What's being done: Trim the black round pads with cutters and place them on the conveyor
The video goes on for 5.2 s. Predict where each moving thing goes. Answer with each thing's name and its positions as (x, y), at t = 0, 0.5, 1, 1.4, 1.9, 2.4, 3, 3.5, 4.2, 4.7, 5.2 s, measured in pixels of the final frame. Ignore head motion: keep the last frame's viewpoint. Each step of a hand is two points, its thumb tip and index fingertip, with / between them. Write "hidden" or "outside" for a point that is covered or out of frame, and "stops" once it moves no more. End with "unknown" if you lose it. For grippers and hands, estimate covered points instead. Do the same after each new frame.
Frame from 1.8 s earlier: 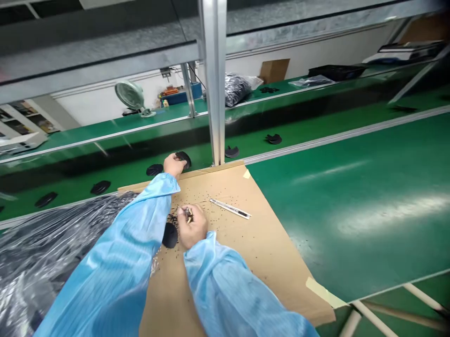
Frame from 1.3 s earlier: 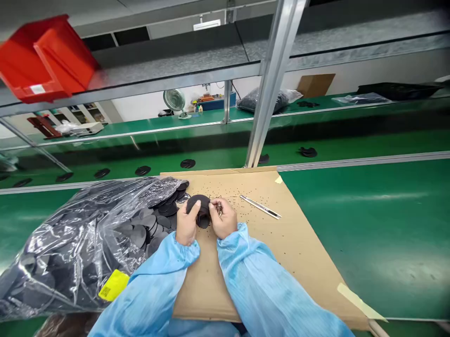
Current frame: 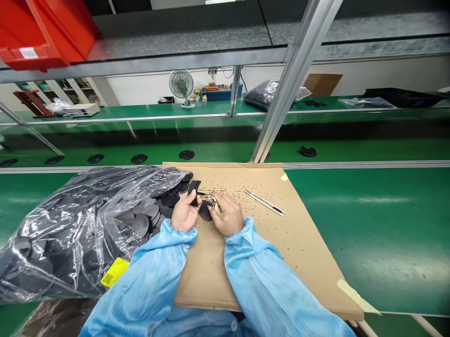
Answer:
small metal cutters: (213, 203) (213, 202) (217, 201) (209, 208) (206, 211) (207, 211) (208, 206) (227, 197) (227, 199) (225, 198) (229, 198)
black curved pad piece: (194, 192) (195, 192) (193, 192) (193, 199) (194, 201) (195, 203) (190, 184) (194, 189) (202, 194) (207, 197) (209, 199)
flat black round pad: (205, 212) (205, 212) (205, 212) (205, 212) (205, 212) (205, 212) (205, 212) (213, 203) (211, 197) (211, 199) (210, 201)
left hand: (196, 192)/(193, 190) (195, 193)/(193, 190) (192, 189)/(190, 186) (196, 191)/(198, 189) (199, 193)/(200, 190) (200, 193)/(201, 191) (192, 186)/(187, 187) (200, 190)/(197, 188) (210, 197)/(205, 187) (212, 198)/(209, 191) (214, 201)/(211, 193)
right hand: (211, 206)/(209, 194) (216, 204)/(210, 195) (214, 204)/(211, 193) (208, 212)/(203, 201) (208, 216)/(202, 207) (211, 216)/(203, 210) (207, 210)/(206, 200) (215, 202)/(216, 199) (217, 198)/(219, 199) (213, 199)/(215, 196) (212, 200)/(219, 198)

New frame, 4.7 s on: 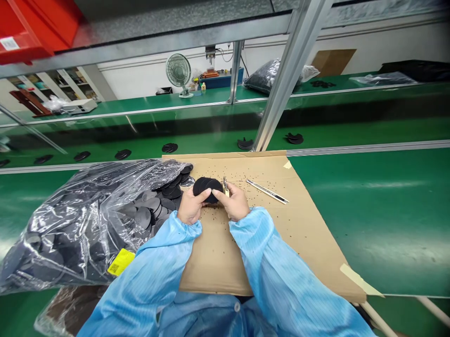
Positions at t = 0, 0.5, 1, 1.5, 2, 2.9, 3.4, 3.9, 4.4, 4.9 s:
small metal cutters: (226, 188) (229, 188) (222, 195) (222, 195) (238, 187) (238, 187) (219, 193) stops
black curved pad piece: (207, 188) (208, 190) (208, 190) (214, 189) (216, 142) (207, 144) (197, 146) stops
black curved pad piece: (245, 144) (245, 144) (245, 144) (245, 144) (245, 144) (224, 145) (196, 183) (196, 185) stops
flat black round pad: (211, 190) (210, 192) (208, 191) (209, 190) (209, 144) hidden hidden hidden hidden hidden
left hand: (212, 189)/(208, 182) (213, 191)/(211, 184) (207, 190)/(209, 188) (208, 189)/(208, 187) (212, 146)/(208, 136) (219, 147)/(214, 145) (197, 181)/(194, 177) (199, 182)/(197, 177) stops
right hand: (213, 190)/(216, 187) (212, 191)/(219, 189) (214, 192)/(212, 191) (215, 193)/(212, 191) (231, 182)/(229, 185) (231, 182)/(237, 178) (218, 195)/(213, 183) (219, 196)/(212, 184) stops

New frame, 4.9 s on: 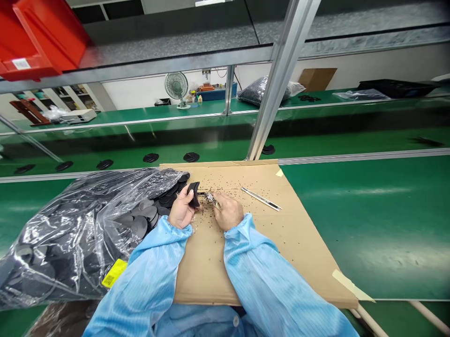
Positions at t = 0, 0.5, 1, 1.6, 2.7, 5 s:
small metal cutters: (212, 199) (216, 199) (208, 207) (204, 210) (223, 196) hidden
black curved pad piece: (194, 194) (196, 188) (191, 199) (193, 202) (194, 193) (185, 181)
right hand: (217, 205)/(209, 195) (213, 203)/(209, 194) (208, 211)/(202, 202) (208, 215)/(200, 208) (212, 198)/(212, 192) unknown

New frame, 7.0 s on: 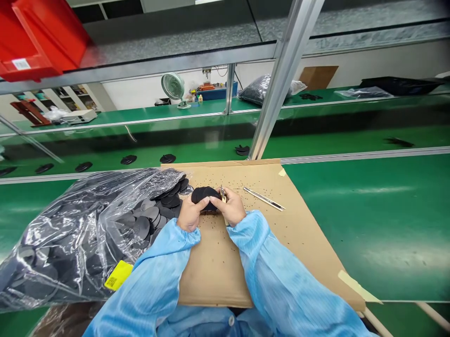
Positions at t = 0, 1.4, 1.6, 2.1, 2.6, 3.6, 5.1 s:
small metal cutters: (223, 195) (219, 201) (219, 202) (228, 197) (235, 194) (235, 194) (210, 201)
black curved pad piece: (205, 197) (205, 197) (205, 198) (208, 197) (207, 152) hidden (186, 157)
black curved pad piece: (243, 151) (243, 151) (243, 151) (243, 151) (243, 151) (220, 156) (189, 196)
left hand: (210, 198)/(209, 191) (204, 194)/(206, 195) (205, 194)/(206, 195) (205, 194)/(206, 192) (202, 158)/(201, 148) (222, 157)/(218, 153) (191, 191)/(190, 187)
right hand: (211, 197)/(215, 195) (211, 198)/(208, 198) (212, 199)/(208, 198) (219, 192)/(219, 192) (227, 188)/(229, 191) (224, 186)/(235, 187) (205, 203)/(206, 193)

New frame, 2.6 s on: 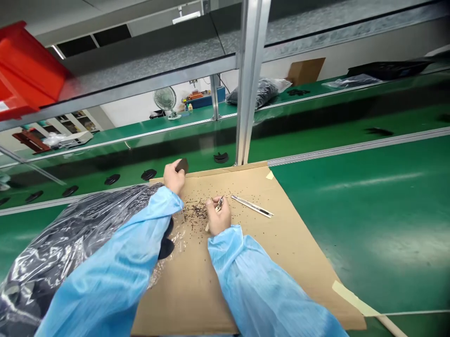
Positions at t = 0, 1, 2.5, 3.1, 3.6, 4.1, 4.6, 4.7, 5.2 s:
small metal cutters: (218, 205) (219, 204) (194, 214) (197, 211) (193, 217) (189, 224) (190, 225) (191, 226) (201, 209)
black curved pad piece: (182, 167) hidden (149, 180) stops
black curved pad piece: (221, 157) (202, 167) (171, 212) (169, 207) (172, 212) (173, 218) (176, 220) (176, 221) (176, 207)
left hand: (185, 171)/(183, 160) (204, 167)/(201, 163) (173, 206)/(173, 202) (175, 208)/(171, 200) (172, 204)/(174, 201) (176, 206)/(179, 204) (179, 209)/(182, 206) (180, 209)/(182, 206) (174, 204)/(173, 202)
right hand: (209, 200)/(213, 202) (206, 198)/(220, 197) (189, 217)/(190, 207) (193, 214)/(192, 206) (189, 221)/(186, 212) (184, 229)/(182, 218) (191, 228)/(186, 226) (193, 228)/(186, 228) (195, 211)/(195, 204)

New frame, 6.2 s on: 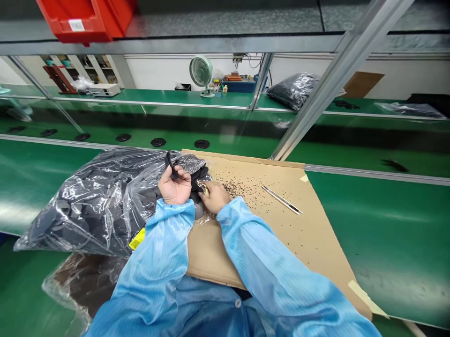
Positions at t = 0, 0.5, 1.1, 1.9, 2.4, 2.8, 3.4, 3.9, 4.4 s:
small metal cutters: (204, 189) (217, 179) (243, 191) (246, 195) (240, 197) (252, 193) (248, 194) (244, 196) (245, 199)
black curved pad piece: (172, 167) (188, 168) (221, 186) (224, 186) (211, 179) (221, 183) (227, 188) (226, 192) (227, 193)
flat black round pad: (197, 191) (207, 183) (231, 189) (236, 187) (227, 192) (235, 190) (231, 190) (229, 194) (229, 195)
left hand: (172, 166)/(174, 166) (187, 168)/(189, 167) (230, 189)/(226, 182) (233, 192)/(228, 183) (223, 183)/(216, 179) (231, 190)/(227, 179) (234, 191)/(230, 182) (232, 194)/(231, 187) (233, 197)/(232, 194)
right hand: (202, 193)/(202, 187) (208, 185)/(209, 184) (233, 191)/(233, 188) (237, 191)/(235, 189) (233, 195)/(231, 194) (240, 189)/(239, 189) (237, 189)/(239, 196) (233, 196)/(235, 204) (233, 197)/(243, 207)

